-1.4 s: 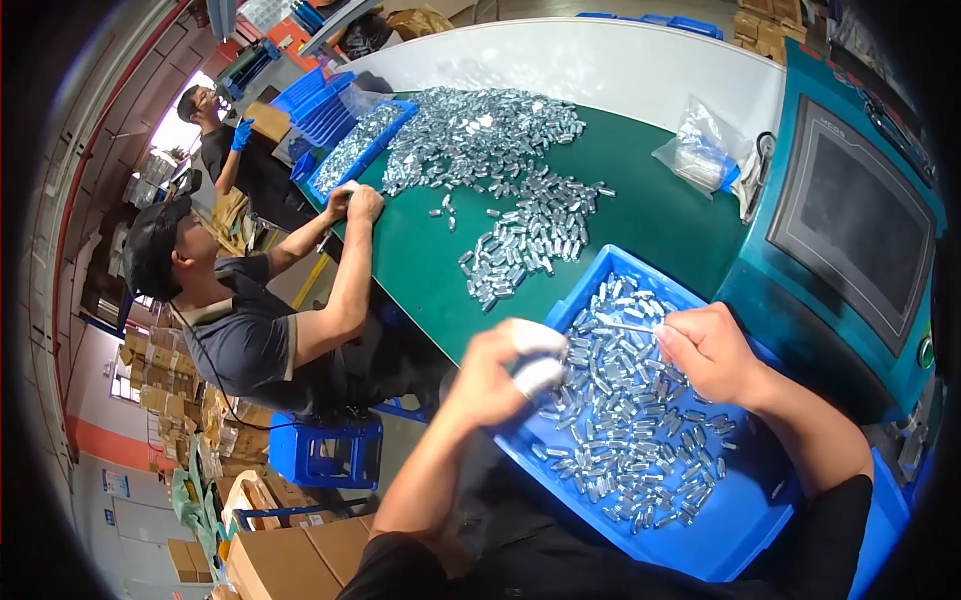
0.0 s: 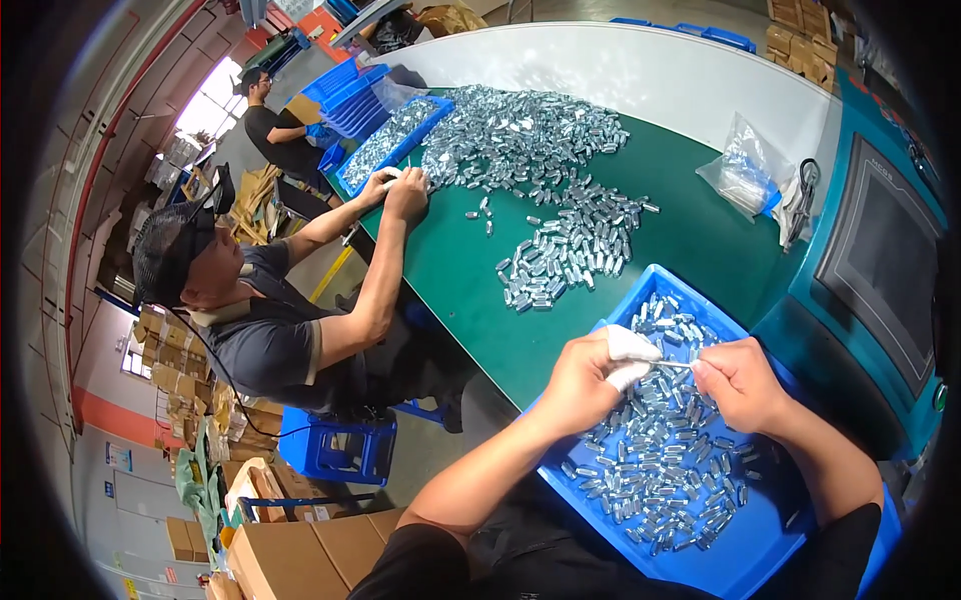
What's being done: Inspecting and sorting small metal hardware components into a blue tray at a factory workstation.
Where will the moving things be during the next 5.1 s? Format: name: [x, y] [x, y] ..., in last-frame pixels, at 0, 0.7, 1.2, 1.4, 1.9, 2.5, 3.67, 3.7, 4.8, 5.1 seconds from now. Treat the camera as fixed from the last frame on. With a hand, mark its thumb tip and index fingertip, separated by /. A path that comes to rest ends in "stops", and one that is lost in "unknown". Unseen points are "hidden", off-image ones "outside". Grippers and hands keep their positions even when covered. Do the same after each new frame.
thin metal rod: [676, 364] [679, 390] [682, 343] [669, 356] [663, 358] [682, 357] [667, 360] [668, 361] [676, 359] [680, 373]
small silver metal sleeve: [653, 363] [665, 387] hidden hidden hidden hidden hidden hidden hidden hidden
small silver metal sleeve: hidden hidden hidden hidden [533, 305] [666, 357] hidden hidden hidden hidden
small silver metal sleeve: hidden hidden hidden hidden hidden hidden hidden hidden [643, 355] [664, 371]
left hand: [644, 366]/[655, 354] [677, 397]/[676, 380] [625, 389]/[626, 387] [559, 314]/[557, 301] [538, 311]/[537, 298] [663, 363]/[671, 346] [572, 348]/[567, 330] [557, 327]/[550, 311] [640, 356]/[652, 344] [660, 378]/[667, 364]
right hand: [702, 363]/[711, 386] [682, 379]/[692, 415] [709, 352]/[713, 381] [703, 360]/[706, 384] [699, 362]/[704, 386] [702, 357]/[709, 383] [698, 359]/[708, 385] [697, 360]/[707, 385] [705, 354]/[711, 384] [699, 367]/[705, 388]

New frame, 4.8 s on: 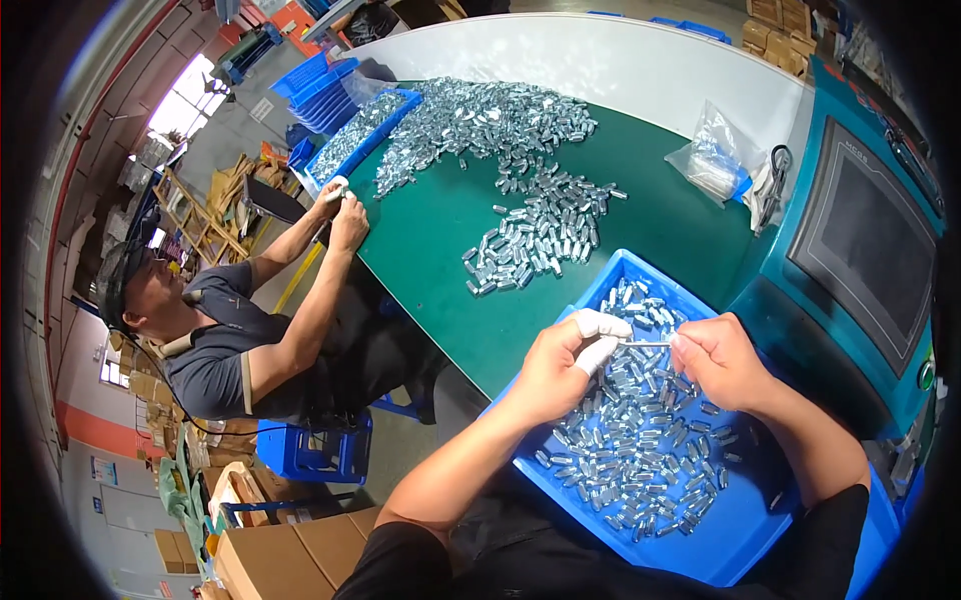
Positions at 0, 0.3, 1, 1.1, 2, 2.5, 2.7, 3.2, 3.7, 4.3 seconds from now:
thin metal rod: [649, 343] [654, 358] [643, 376] [636, 367] [649, 347] [645, 354] [651, 369] [651, 374] [642, 362] [658, 352]
small silver metal sleeve: [616, 340] [637, 357] [624, 376] hidden hidden hidden hidden hidden hidden hidden
small silver metal sleeve: hidden hidden hidden hidden [620, 344] [620, 354] [637, 366] [634, 371] hidden hidden
left hand: [612, 342]/[624, 330] [633, 363]/[640, 349] [625, 390]/[626, 378] [583, 404]/[586, 393] [613, 347]/[620, 329] [620, 358]/[628, 343] [639, 373]/[641, 364] [642, 387]/[642, 369] [496, 310]/[491, 295] [573, 316]/[581, 292]
right hand: [679, 338]/[686, 368] [673, 352]/[680, 373] [660, 375]/[674, 396] [663, 365]/[676, 388] [673, 344]/[683, 374] [669, 351]/[681, 377] [658, 370]/[672, 383] [655, 373]/[669, 404] [668, 361]/[678, 388] [684, 350]/[691, 381]

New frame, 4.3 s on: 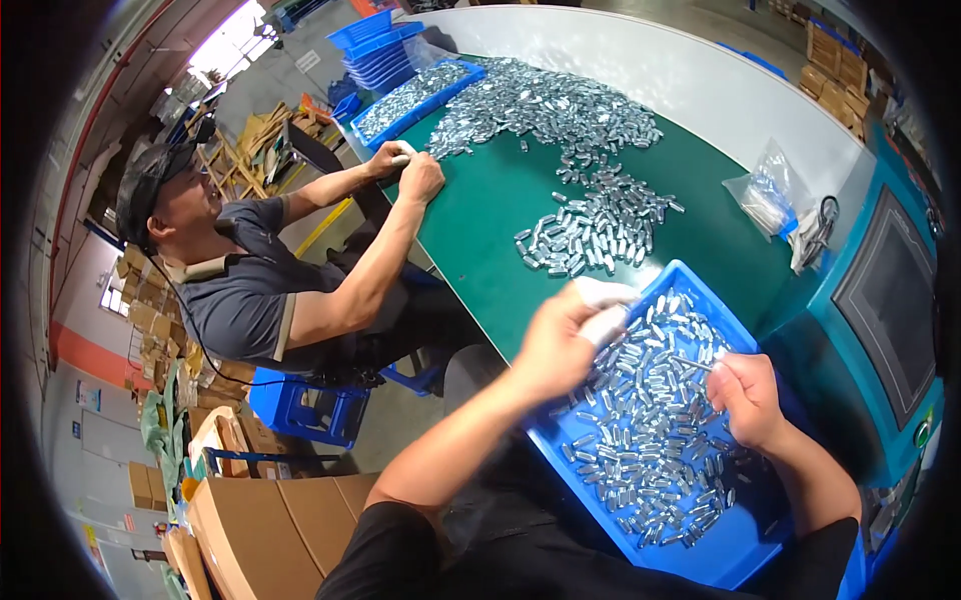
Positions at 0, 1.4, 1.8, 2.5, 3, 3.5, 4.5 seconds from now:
thin metal rod: [692, 363] [694, 360] [693, 368] [689, 384] [700, 341] [689, 357] [702, 377]
small silver metal sleeve: [625, 306] [672, 353] [674, 361] [676, 383] hidden hidden hidden
small silver metal sleeve: hidden hidden hidden hidden hidden [516, 236] [685, 375]
left hand: [619, 314]/[630, 292] [670, 354]/[674, 346] [676, 362]/[674, 356] [679, 394]/[683, 377] [645, 358]/[658, 337] [515, 236]/[513, 229] [692, 379]/[686, 372]
right hand: [717, 366]/[717, 397] [717, 359]/[717, 388] [706, 371]/[713, 387] [694, 376]/[699, 415] [729, 342]/[724, 376] [717, 359]/[717, 388] [705, 374]/[713, 393]

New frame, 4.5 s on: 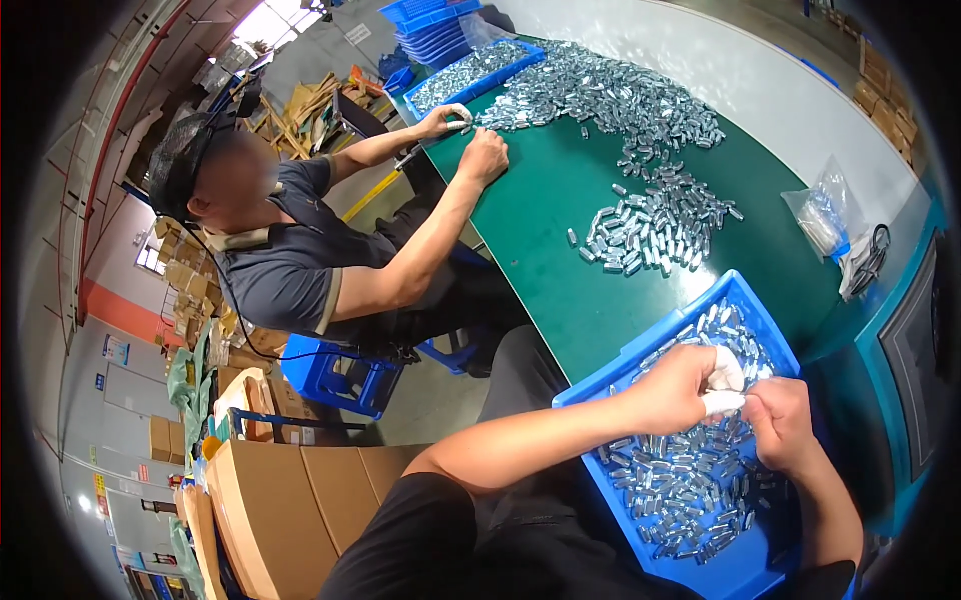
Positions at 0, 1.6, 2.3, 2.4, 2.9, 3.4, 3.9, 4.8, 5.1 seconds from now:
thin metal rod: [745, 396] [753, 364] [745, 365] [738, 370] [735, 391] [741, 364] [723, 373] [751, 361] [739, 376]
small silver metal sleeve: hidden [675, 266] [724, 351] [722, 363] [721, 387] hidden hidden hidden hidden
small silver metal sleeve: hidden hidden hidden hidden hidden hidden [575, 259] [730, 347] [724, 369]
left hand: [736, 397]/[731, 388] [670, 279]/[680, 257] [724, 351]/[728, 339] [727, 368]/[727, 361] [720, 399]/[722, 386] [685, 368]/[681, 358] [580, 264]/[573, 244] [726, 355]/[734, 337] [727, 378]/[733, 363]
right hand: [749, 393]/[753, 414] [774, 373]/[766, 405] [774, 367]/[765, 400] [762, 379]/[757, 404] [742, 384]/[735, 427] [764, 377]/[758, 406] [749, 383]/[745, 408] [772, 367]/[764, 402] [761, 380]/[757, 410]

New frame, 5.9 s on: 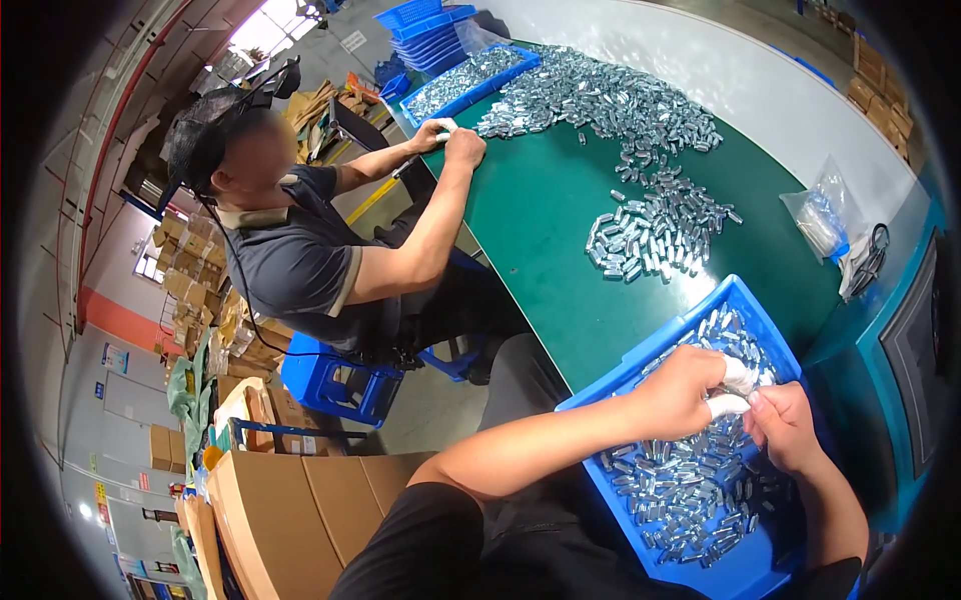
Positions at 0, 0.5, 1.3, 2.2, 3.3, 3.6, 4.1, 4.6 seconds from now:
thin metal rod: [749, 394] [764, 346] [757, 355] [744, 358] [734, 367] [756, 362] [754, 385] [754, 390]
small silver metal sleeve: hidden hidden hidden hidden [604, 283] [719, 317] [741, 378] [740, 386]
left hand: [742, 401]/[741, 388] [726, 381]/[725, 368] [679, 558]/[734, 526] [660, 585]/[718, 549] [605, 291]/[604, 279] [715, 322]/[721, 310] [743, 379]/[740, 372] [745, 396]/[740, 388]
right hand: [753, 392]/[750, 432] [786, 358]/[777, 391] [781, 368]/[769, 398] [773, 375]/[760, 403] [762, 379]/[754, 407] [772, 374]/[764, 406] [764, 379]/[760, 409] [761, 385]/[757, 431]

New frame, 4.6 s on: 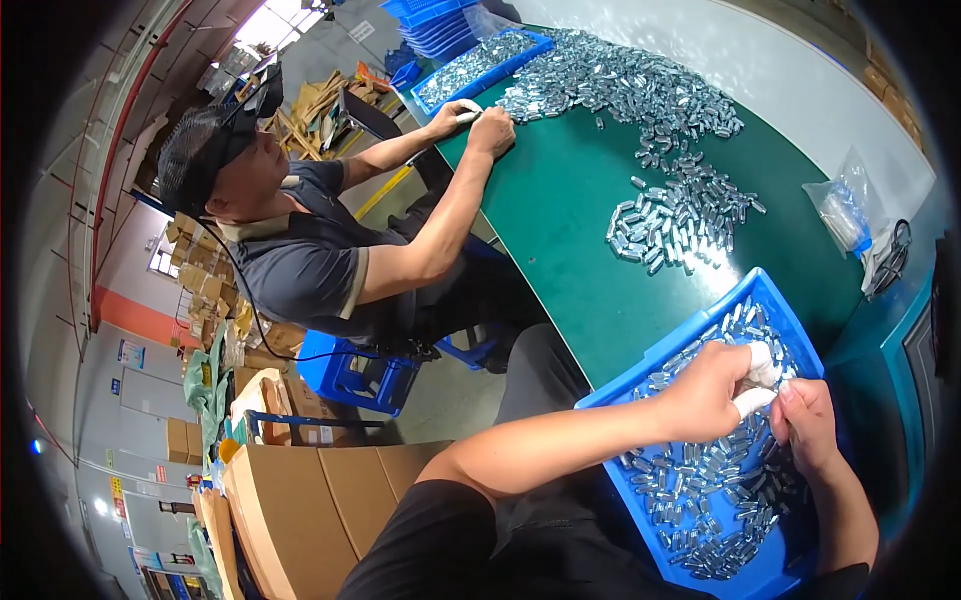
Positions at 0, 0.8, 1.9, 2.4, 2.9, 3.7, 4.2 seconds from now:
thin metal rod: [776, 387] [785, 384] [804, 354] stops
small silver metal sleeve: [763, 384] [769, 386] [764, 363] [765, 371] [766, 374] [767, 378] [767, 383]
left hand: [767, 394]/[762, 385] [772, 398]/[776, 379] [762, 365]/[757, 359] [766, 381]/[759, 379] unknown
right hand: [784, 382]/[777, 430] [794, 380]/[784, 425] [827, 361]/[814, 402] stops

